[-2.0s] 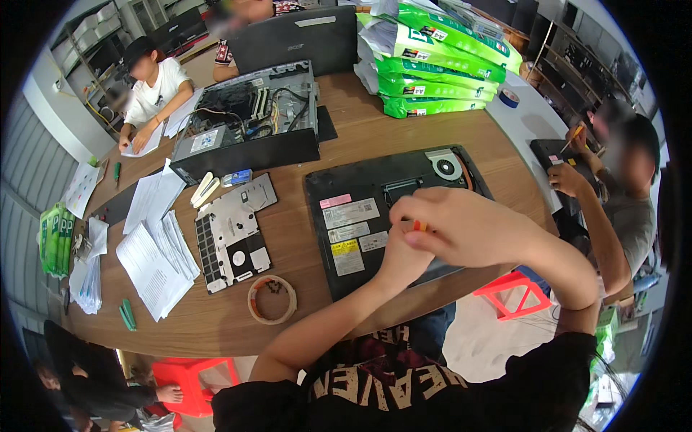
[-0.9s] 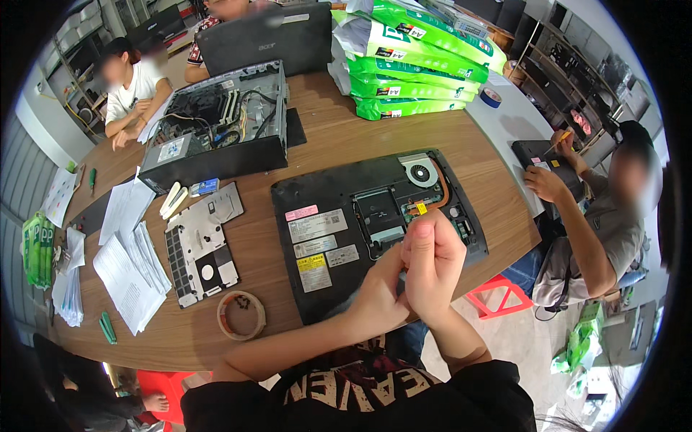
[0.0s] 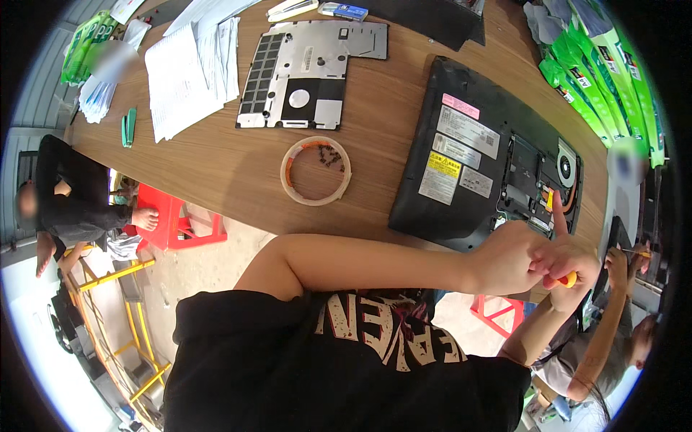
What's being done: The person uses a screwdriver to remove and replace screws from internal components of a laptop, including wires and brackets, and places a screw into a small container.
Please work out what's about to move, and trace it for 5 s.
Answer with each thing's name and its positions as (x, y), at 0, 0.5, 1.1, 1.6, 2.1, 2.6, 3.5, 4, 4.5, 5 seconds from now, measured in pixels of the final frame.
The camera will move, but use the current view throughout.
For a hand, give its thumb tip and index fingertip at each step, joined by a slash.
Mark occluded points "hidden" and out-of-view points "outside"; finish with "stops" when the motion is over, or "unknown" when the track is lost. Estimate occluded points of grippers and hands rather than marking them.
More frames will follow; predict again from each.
screwdriver with yellow and red handle: (564, 279) (572, 258) (557, 237) (555, 251) (556, 253) (555, 233) (556, 251) (557, 247) (558, 242) (574, 238)
left hand: (546, 272)/(538, 269) (553, 268)/(555, 256) (558, 255)/(550, 249) (544, 258)/(554, 242) (537, 250)/(547, 233) (527, 231)/(529, 230) (532, 232)/(535, 234) (535, 285)/(550, 278) (522, 251)/(530, 246) (544, 281)/(547, 275)
right hand: (545, 266)/(555, 280) (561, 259)/(572, 246) (580, 231)/(573, 219) (575, 260)/(566, 240) (589, 283)/(592, 257) (553, 270)/(562, 256) (567, 273)/(581, 264) (545, 288)/(561, 283) (558, 273)/(577, 271) (573, 264)/(593, 262)

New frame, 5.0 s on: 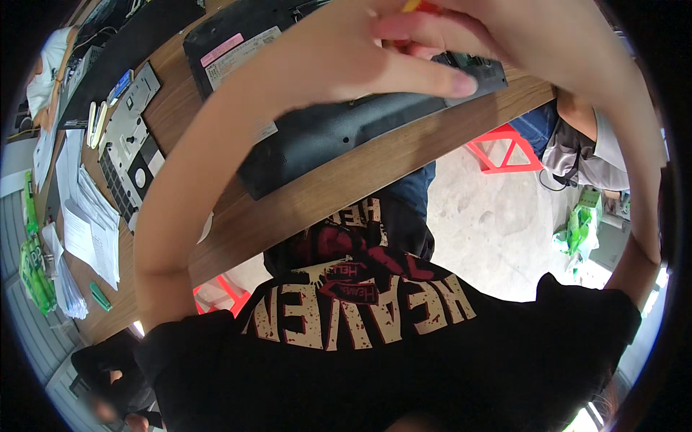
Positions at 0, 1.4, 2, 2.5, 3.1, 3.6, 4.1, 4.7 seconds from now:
screwdriver with yellow and red handle: (413, 11) (384, 72) (382, 67) (383, 41) (415, 128) (370, 105) (361, 59) (366, 79)
left hand: (453, 96)/(457, 86) (357, 85)/(358, 70) (366, 87)/(380, 71) (352, 84)/(353, 66) (367, 143)/(376, 115) (348, 120)/(365, 102) (350, 107)/(353, 93) (345, 116)/(349, 109)
right hand: (433, 35)/outside (391, 53)/(434, 26) (419, 70)/(402, 39) (366, 6)/outside (420, 192)/(409, 193) (326, 79)/(354, 42) (309, 42)/(319, 33) (314, 38)/(379, 81)

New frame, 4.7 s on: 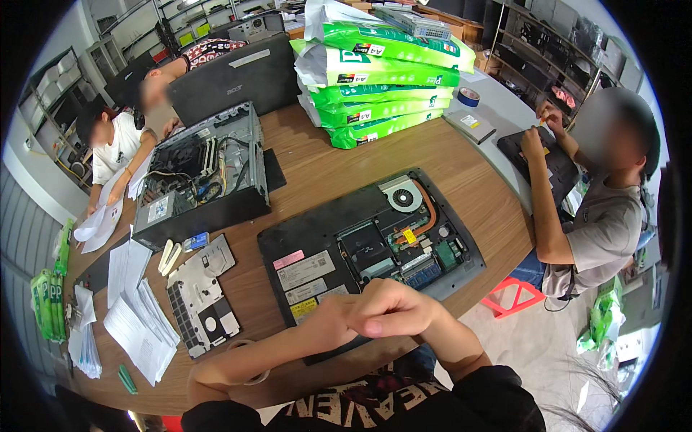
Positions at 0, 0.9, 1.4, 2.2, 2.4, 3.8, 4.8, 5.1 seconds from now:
screwdriver with yellow and red handle: (380, 306) (384, 321) (403, 295) hidden hidden (399, 291) (385, 311) (386, 306)
left hand: (369, 319)/(372, 314) (361, 326)/(373, 316) (377, 314)/(381, 307) (381, 317)/(379, 312) (374, 322)/(372, 317) (378, 314)/(377, 311) (378, 318)/(379, 307) (382, 314)/(381, 304)
right hand: (359, 316)/(385, 319) (368, 336)/(378, 329) (393, 297)/(388, 278) (412, 293)/(394, 296) (395, 298)/(386, 312) (396, 304)/(386, 270) (370, 325)/(379, 299) (379, 312)/(379, 298)

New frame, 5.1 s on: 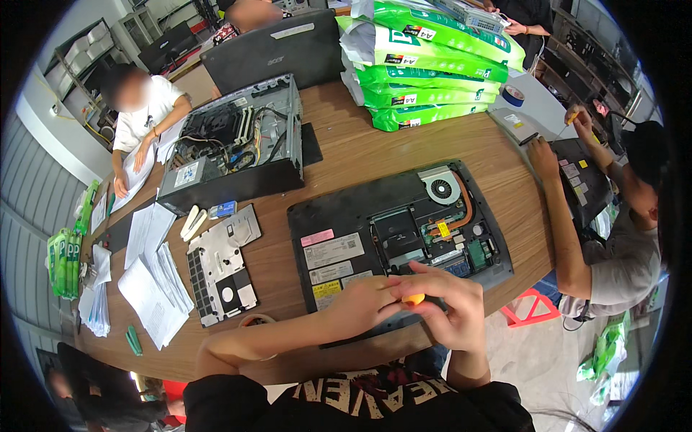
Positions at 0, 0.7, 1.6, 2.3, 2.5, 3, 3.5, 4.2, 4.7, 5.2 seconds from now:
screwdriver with yellow and red handle: (412, 299) (425, 290) (441, 287) (433, 301) (432, 294) (472, 292) (486, 285) (482, 267) (477, 269) (476, 268)
left hand: (405, 307)/(405, 296) (407, 305)/(406, 299) (417, 304)/(411, 295) (416, 305)/(414, 299) (414, 309)/(411, 301) (384, 299)/(394, 289) (405, 320)/(405, 311) (246, 347)/(244, 344) (253, 349)/(249, 343) (262, 335)/(258, 328)
right hand: (406, 306)/(408, 291) (417, 296)/(432, 269) (461, 288)/(469, 259) (444, 307)/(472, 268) (447, 298)/(462, 267) (513, 297)/(524, 261) (535, 279)/(534, 247) (516, 251)/(502, 228) (510, 252)/(500, 228) (506, 247)/(497, 224)

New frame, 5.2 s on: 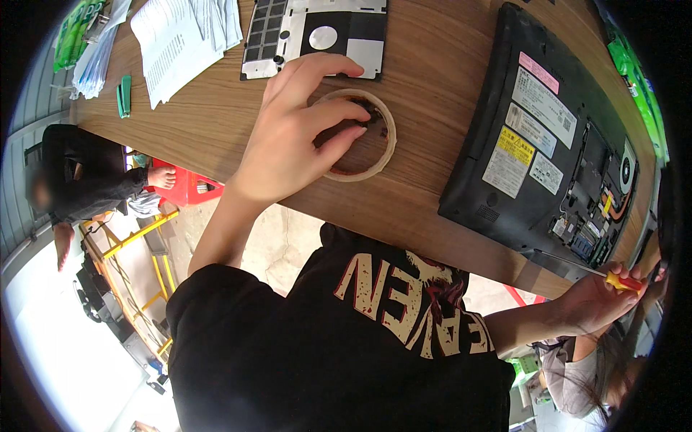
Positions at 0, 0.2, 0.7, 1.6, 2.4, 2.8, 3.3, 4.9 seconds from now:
screwdriver with yellow and red handle: (603, 276) (603, 279) (599, 276) (591, 282) (581, 283) (580, 281) (587, 293) (580, 306)
small black screw: hidden hidden hidden (344, 130) (408, 139) (378, 121) hidden (570, 246)
left hand: (352, 133)/(355, 120) (349, 131)/(352, 122) (345, 133)/(345, 123) (326, 136)/(343, 119) (376, 135)/(427, 122) (365, 103)/(386, 78) (534, 230)/(511, 182) (570, 227)/(571, 214)
right hand: (631, 305)/(640, 279) (629, 305)/(639, 282) (626, 306)/(637, 278) (617, 311)/(626, 287) (609, 308)/(618, 284) (610, 307)/(619, 281) (606, 334)/(614, 308) (601, 327)/(600, 332)

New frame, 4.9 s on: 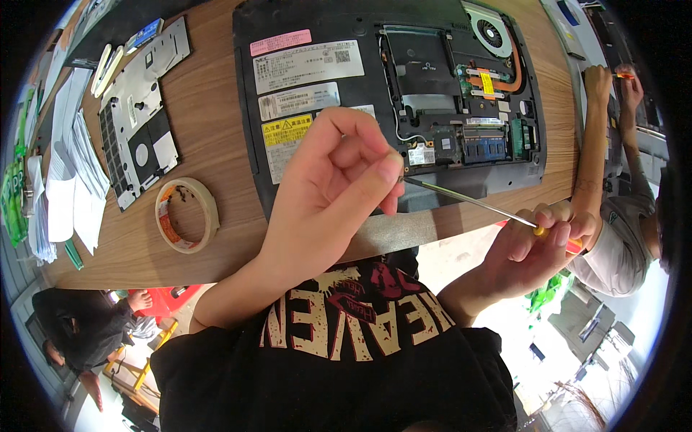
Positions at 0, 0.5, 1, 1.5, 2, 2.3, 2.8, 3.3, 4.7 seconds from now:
screwdriver with yellow and red handle: (517, 219) (509, 226) (513, 212) (512, 201) (523, 196) (540, 163) (534, 86) (506, 42) (486, 26)
small black screw: (405, 178) (396, 170) (399, 172) (415, 175) (440, 167) (467, 124) (445, 62) (398, 40) (378, 25)
left hand: (387, 158)/(375, 146) (382, 159)/(367, 137) (387, 162)/(377, 136) (405, 162)/(399, 137) (348, 147)/(354, 128) (392, 129)/(417, 78) (385, 146)/(397, 79) unknown
right hand: (564, 226)/(572, 229) (553, 249)/(569, 248) (549, 226)/(567, 212) (548, 205)/(558, 197) (556, 199)/(561, 195) (571, 169)/(574, 168) (571, 85)/(571, 83) (533, 36)/(534, 30) (496, 12)/(516, 7)

